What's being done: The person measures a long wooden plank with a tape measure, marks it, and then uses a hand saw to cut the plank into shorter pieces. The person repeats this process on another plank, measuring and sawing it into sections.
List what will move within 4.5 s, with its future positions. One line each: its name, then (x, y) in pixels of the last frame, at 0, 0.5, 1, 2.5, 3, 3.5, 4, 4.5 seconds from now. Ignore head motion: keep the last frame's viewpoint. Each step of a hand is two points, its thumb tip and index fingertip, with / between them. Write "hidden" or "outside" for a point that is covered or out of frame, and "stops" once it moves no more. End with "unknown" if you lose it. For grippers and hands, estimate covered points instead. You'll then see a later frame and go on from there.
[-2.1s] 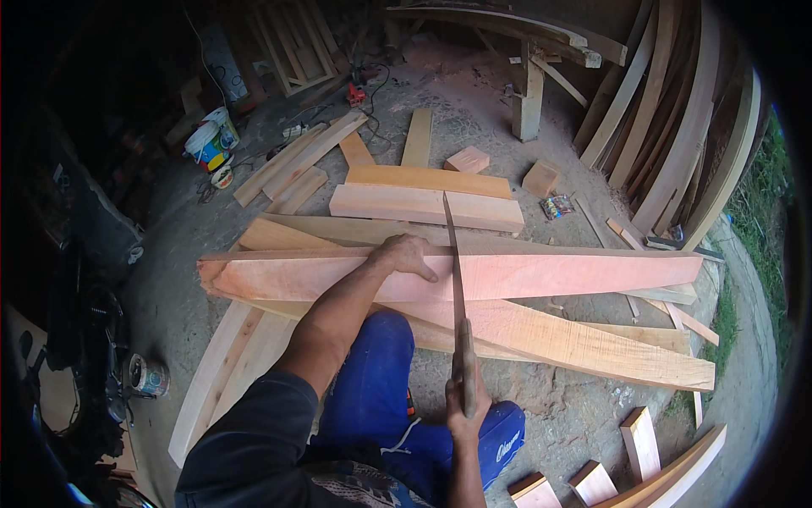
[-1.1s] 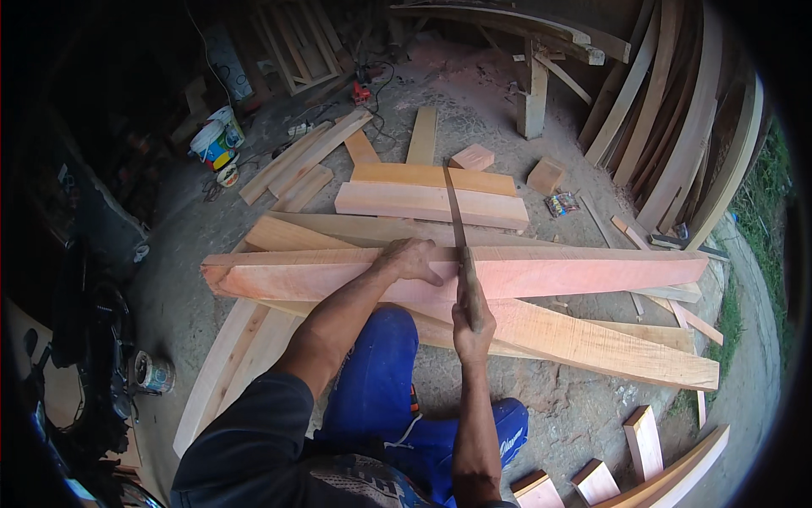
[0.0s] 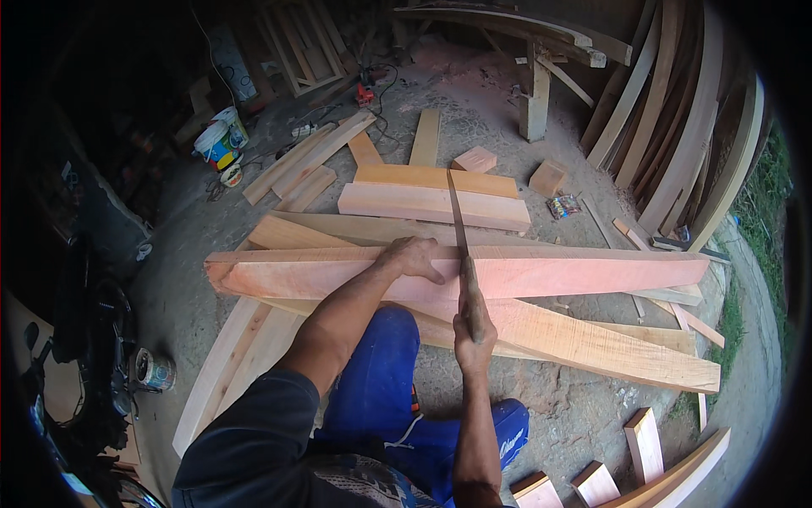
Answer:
hand saw: (464, 257) (470, 245) (474, 243) (469, 320) (462, 359) (470, 383) (470, 385) (460, 257)
long curved pink plank: (457, 274) (463, 274) (466, 277) (455, 274) (449, 275) (449, 272) (452, 272) (479, 280)
right hand: (461, 331)/(476, 301) (462, 313)/(479, 284) (466, 305)/(482, 276) (463, 399)/(480, 368) (461, 428)/(477, 397) (460, 443)/(476, 415) (462, 433)/(480, 405) (454, 323)/(474, 293)

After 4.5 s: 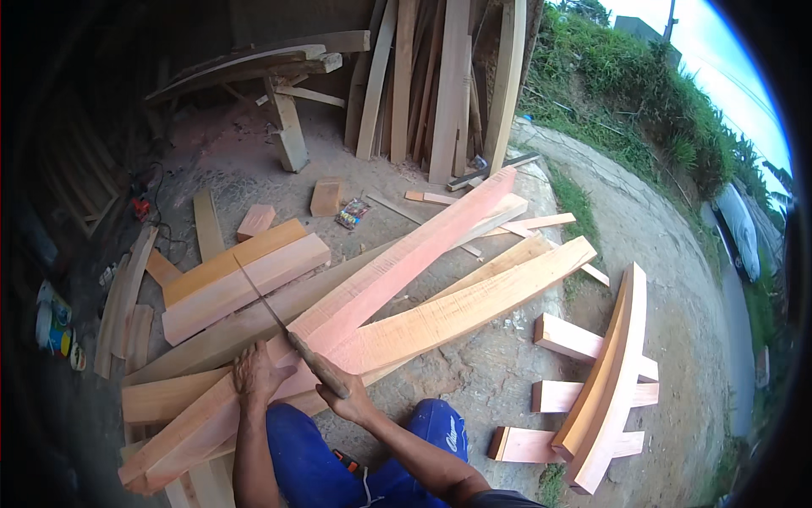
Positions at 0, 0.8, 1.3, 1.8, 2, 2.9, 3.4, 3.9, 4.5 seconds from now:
hand saw: (287, 330) (328, 313) (333, 321) (322, 323) (309, 323) (296, 327) (362, 412) (342, 396) (369, 424)
long curved pink plank: (317, 335) (298, 353) (304, 351) (304, 353) (300, 352) (304, 345) (294, 342) stops
left hand: (295, 370)/(265, 343) (308, 368)/(284, 346) (311, 369)/(287, 345) (308, 373)/(285, 347) (303, 370)/(280, 346) (304, 364)/(276, 337) (288, 361)/(262, 333) (286, 360)/(262, 328) (283, 358)/(259, 326)
right hand: (321, 387)/(318, 352) (377, 392)/(380, 398) (373, 394)/(373, 403) (360, 401)/(367, 403) (350, 398)/(357, 395) (327, 378)/(335, 349) (405, 467)/(404, 437) (385, 452)/(382, 419) (406, 470)/(407, 439)

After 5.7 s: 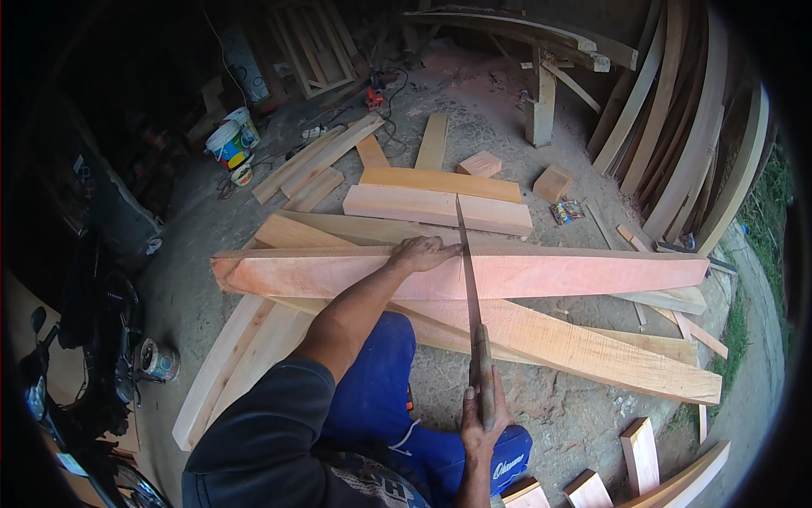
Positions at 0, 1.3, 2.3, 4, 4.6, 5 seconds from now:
hand saw: (475, 315) (471, 264) (474, 276) (478, 264) (469, 280) (476, 264)
left hand: (459, 249)/(438, 249) (448, 294)/(442, 258) stops
right hand: (469, 387)/(497, 367) (465, 312)/(476, 292) (469, 347)/(483, 322) (471, 308)/(487, 282) (459, 345)/(477, 320) (463, 328)/(483, 301)

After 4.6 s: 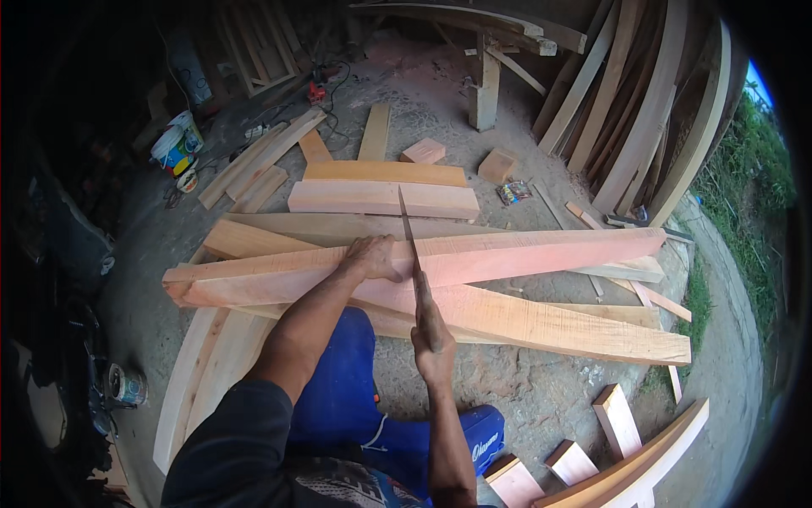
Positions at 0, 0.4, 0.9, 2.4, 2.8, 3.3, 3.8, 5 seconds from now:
hand saw: (417, 267) (423, 250) (424, 265) (553, 383) (547, 389) (543, 392) (546, 383) (448, 315)
long curved pink plank: (412, 264) (421, 269) (418, 266) (427, 298) (414, 300) (429, 306) (431, 313) (404, 274)
left hand: (397, 280)/(387, 248) (401, 283)/(393, 242) (397, 282)/(388, 247) (403, 322)/(403, 300) (411, 333)/(406, 302) (308, 300)/(299, 292) (311, 326)/(305, 320) (374, 275)/(359, 247)
right hand: (415, 333)/(430, 305) (416, 316)/(433, 286) (420, 345)/(433, 318) (517, 427)/(551, 418) (510, 438)/(540, 430) (498, 443)/(532, 438) (502, 438)/(534, 434) (438, 400)/(475, 380)

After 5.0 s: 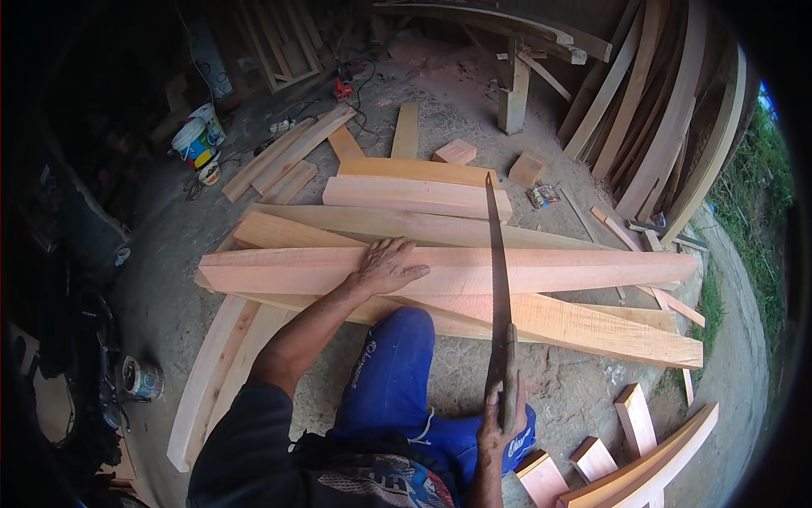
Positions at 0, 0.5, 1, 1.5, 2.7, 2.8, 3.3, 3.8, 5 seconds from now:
hand saw: (501, 311) (488, 301) (481, 292) (481, 300) (478, 294) (480, 351) (477, 317) (477, 284) (473, 343)
left hand: (423, 271)/(406, 243) (463, 251)/(438, 245) (463, 245)/(437, 245) (463, 245)/(438, 242) (438, 270)/(426, 242) stops
right hand: (491, 392)/(523, 373) (478, 370)/(504, 351) (478, 358)/(502, 338) (477, 367)/(499, 347) (475, 356)/(497, 335) (471, 415)/(496, 394) (474, 380)/(497, 358) (474, 347)/(497, 326) (469, 412)/(490, 390)

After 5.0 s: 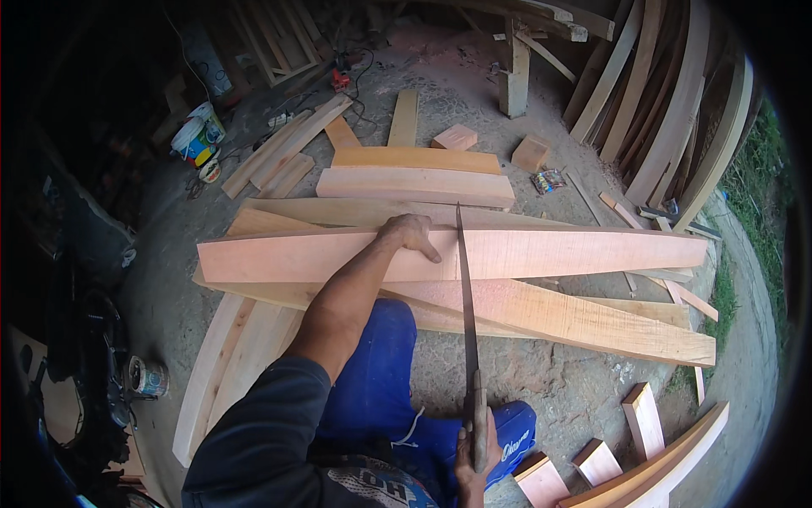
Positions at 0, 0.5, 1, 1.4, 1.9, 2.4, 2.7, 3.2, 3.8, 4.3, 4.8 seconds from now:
hand saw: (471, 343) (472, 302) (476, 278) (483, 224) (483, 244) (475, 238) (470, 226) (478, 361) (480, 338) (470, 232) (487, 304)
long curved pink plank: (453, 254) (454, 254) (458, 259) (470, 262) (465, 261) (462, 262) (456, 260) (451, 256) (459, 258) (462, 267) (460, 257)
left hand: (436, 264)/(427, 234) (436, 265)/(426, 233) (439, 271)/(430, 237) (451, 276)/(443, 239) (447, 276)/(437, 238) (446, 280)/(436, 242) (445, 275)/(434, 241) (434, 268)/(425, 235) (441, 271)/(432, 236) (443, 284)/(431, 243) (444, 271)/(430, 237)
right hand: (463, 417)/(487, 394) (465, 374)/(489, 349) (471, 350)/(492, 325) (481, 285)/(499, 259) (478, 317)/(497, 290) (472, 307)/(497, 287) (476, 276)/(496, 258) (470, 447)/(495, 424) (476, 409)/(500, 386) (468, 296)/(491, 271) (486, 373)/(510, 343)

